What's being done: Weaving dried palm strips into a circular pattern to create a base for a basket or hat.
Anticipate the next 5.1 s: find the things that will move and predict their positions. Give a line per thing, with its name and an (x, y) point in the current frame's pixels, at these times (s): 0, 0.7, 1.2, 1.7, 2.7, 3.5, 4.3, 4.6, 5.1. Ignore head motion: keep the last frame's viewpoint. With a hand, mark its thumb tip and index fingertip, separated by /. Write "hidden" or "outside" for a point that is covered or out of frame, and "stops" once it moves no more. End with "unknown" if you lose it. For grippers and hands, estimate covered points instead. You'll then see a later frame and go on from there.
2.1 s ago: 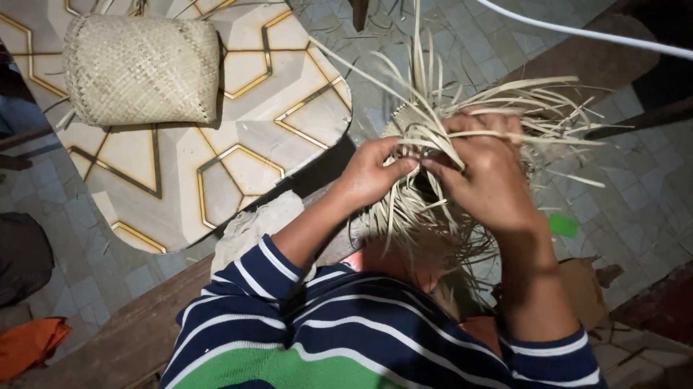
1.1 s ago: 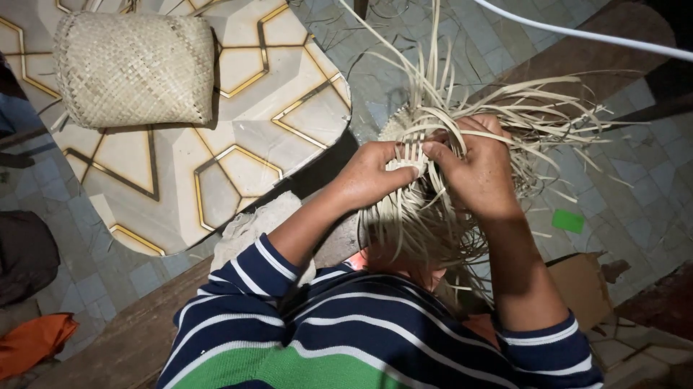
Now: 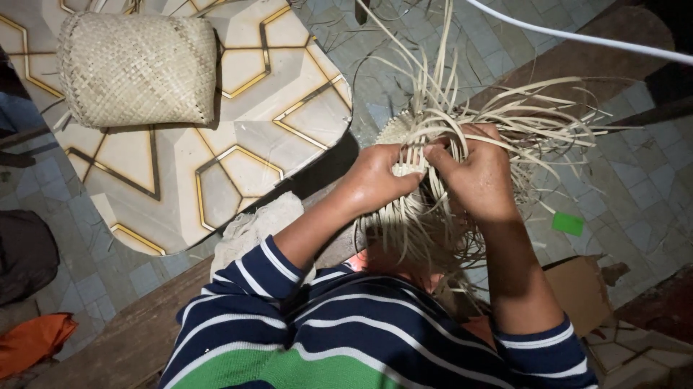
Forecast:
left hand: (418, 179)/(416, 171) (419, 163)/(412, 161) (409, 157)/(408, 156) (416, 162)/(417, 153) (414, 179)/(419, 174) (429, 68)/(437, 64) (409, 156)/(412, 157) (408, 155)/(411, 160) (415, 157)/(411, 152)
right hand: (430, 157)/(437, 155) (422, 171)/(435, 159) (421, 168)/(438, 146) (423, 167)/(436, 137) (489, 225)/(498, 181) (409, 250)/(418, 237) (406, 222)/(428, 203) (449, 206)/(459, 184) (411, 200)/(409, 185)

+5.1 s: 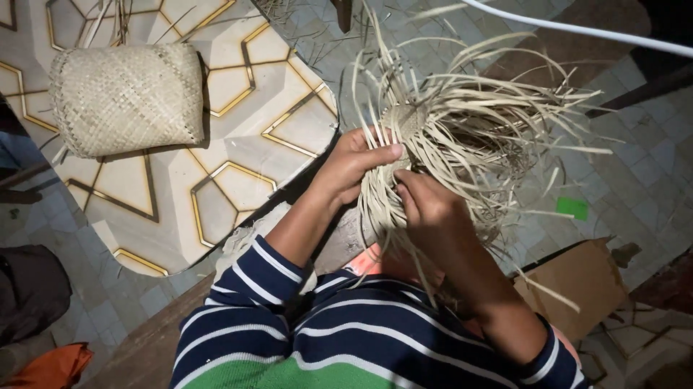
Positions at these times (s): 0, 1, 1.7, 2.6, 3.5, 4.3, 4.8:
partly woven palm basket with loose strips: (416, 158) (418, 163) (418, 162) (417, 162) (416, 164) (430, 175) (432, 169)
left hand: (396, 147)/(393, 143) (411, 182)/(410, 167) (415, 183)/(410, 164) (406, 188)/(410, 173) (414, 168)/(406, 155) (404, 111)/(414, 117) (434, 178)/(426, 179)
right hand: (396, 188)/(392, 174) (424, 143)/(441, 142) (417, 177)/(414, 152) (420, 146)/(419, 148) (449, 183)/(450, 174) (439, 241)/(449, 236) (421, 218)/(439, 224)

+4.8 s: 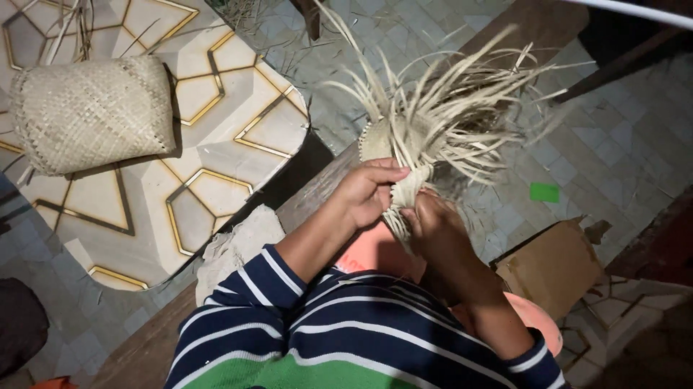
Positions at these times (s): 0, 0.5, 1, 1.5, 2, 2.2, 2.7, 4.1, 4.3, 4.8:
left hand: (410, 170)/(402, 172) (404, 159)/(400, 166) (401, 158)/(402, 172) (409, 175)/(407, 180) (308, 90)/(307, 78) (349, 140)/(342, 120) (392, 168)/(387, 162) (418, 169)/(412, 167) (420, 168)/(412, 171) (398, 172)/(380, 184)
right hand: (401, 210)/(419, 215) (470, 224)/(467, 217) (527, 296)/(524, 257) (412, 243)/(428, 218) (426, 224)/(428, 215) (427, 226)/(437, 202) (421, 220)/(435, 225) (431, 178)/(434, 168) (419, 166)/(425, 165) (419, 149)/(423, 148)

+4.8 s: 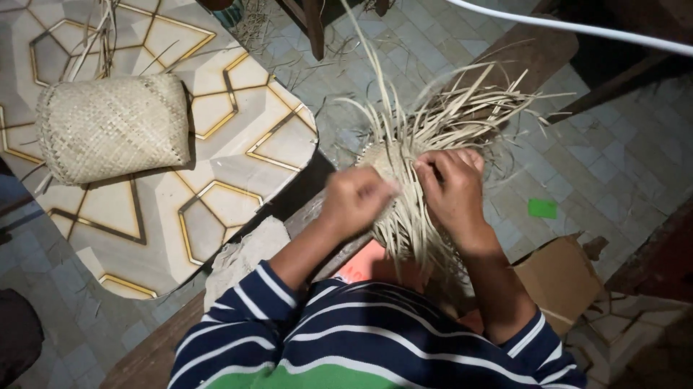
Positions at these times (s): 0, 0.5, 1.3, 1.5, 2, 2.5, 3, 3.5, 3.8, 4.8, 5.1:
left hand: (398, 185)/(380, 196) (414, 156)/(416, 155) (408, 124)/(409, 117) (427, 157)/(429, 155) (262, 73)/(273, 69) (402, 185)/(397, 185) (402, 194)/(407, 190) (414, 187)/(398, 177) (379, 192)/(383, 194) (400, 183)/(382, 185) (404, 189)/(390, 191)
right hand: (417, 164)/(421, 163) (420, 162)/(425, 163) (427, 171)/(427, 168) (435, 172)/(435, 164) (416, 185)/(418, 184) (421, 187)/(430, 173) (398, 224)/(422, 225) (394, 212)/(408, 212) (396, 212)/(409, 209) (387, 225)/(404, 222) (418, 213)/(425, 205)

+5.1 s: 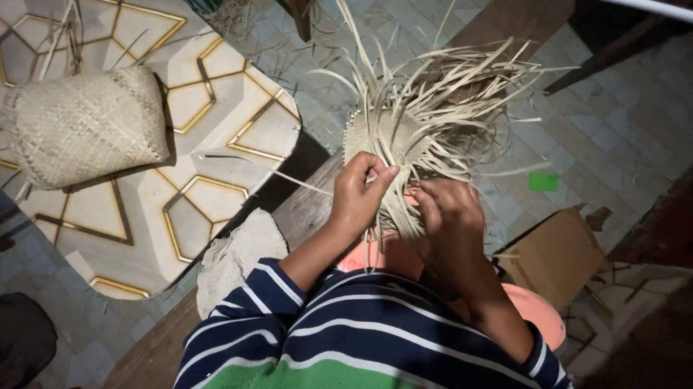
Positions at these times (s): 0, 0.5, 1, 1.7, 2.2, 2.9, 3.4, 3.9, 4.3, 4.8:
partly woven palm basket with loose strips: (391, 152) (390, 161) (392, 167) (395, 173) (389, 158) (384, 171) stops
left hand: (397, 171)/(383, 174) (406, 180)/(393, 184) (402, 190)/(400, 185) (413, 208)/(414, 206) (402, 197)/(396, 197) (397, 210)/(400, 208) (399, 211)/(400, 209) (403, 219)/(402, 219) (402, 216)/(401, 214) (399, 206)/(403, 204)
right hand: (412, 195)/(419, 186) (430, 184)/(431, 188) (429, 198)/(430, 210) (431, 212)/(434, 218) (407, 199)/(411, 198) (423, 204)/(418, 199) (417, 213)/(421, 225) (411, 215)/(413, 205) (413, 205)/(415, 197) (412, 232)/(411, 228)

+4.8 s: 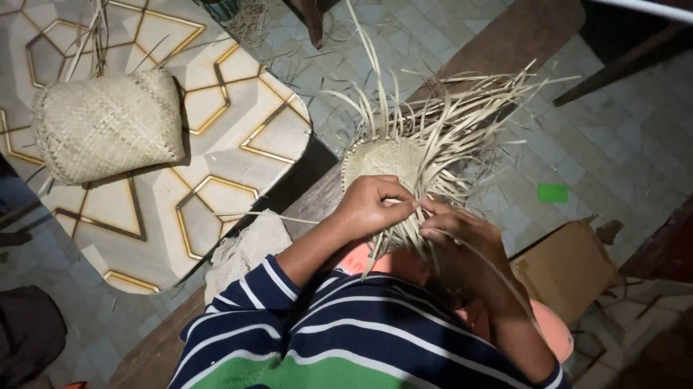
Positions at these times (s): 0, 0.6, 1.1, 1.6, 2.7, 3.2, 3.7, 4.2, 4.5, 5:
left hand: (407, 209)/(412, 207) (397, 207)/(404, 193) (404, 211)/(401, 206) (410, 207)/(407, 205) (406, 204)/(411, 198) (404, 205)/(407, 201) (400, 198)/(402, 199) (401, 189)/(404, 184) (407, 198)/(410, 194) (403, 191)/(405, 188)
right hand: (420, 233)/(419, 230) (410, 229)/(413, 231) (407, 233)/(409, 235) (412, 198)/(410, 200) (417, 225)/(423, 230) (402, 230)/(406, 226) (391, 250)/(392, 241) (440, 198)/(440, 191) (415, 217)/(412, 222) (416, 217)/(416, 213)

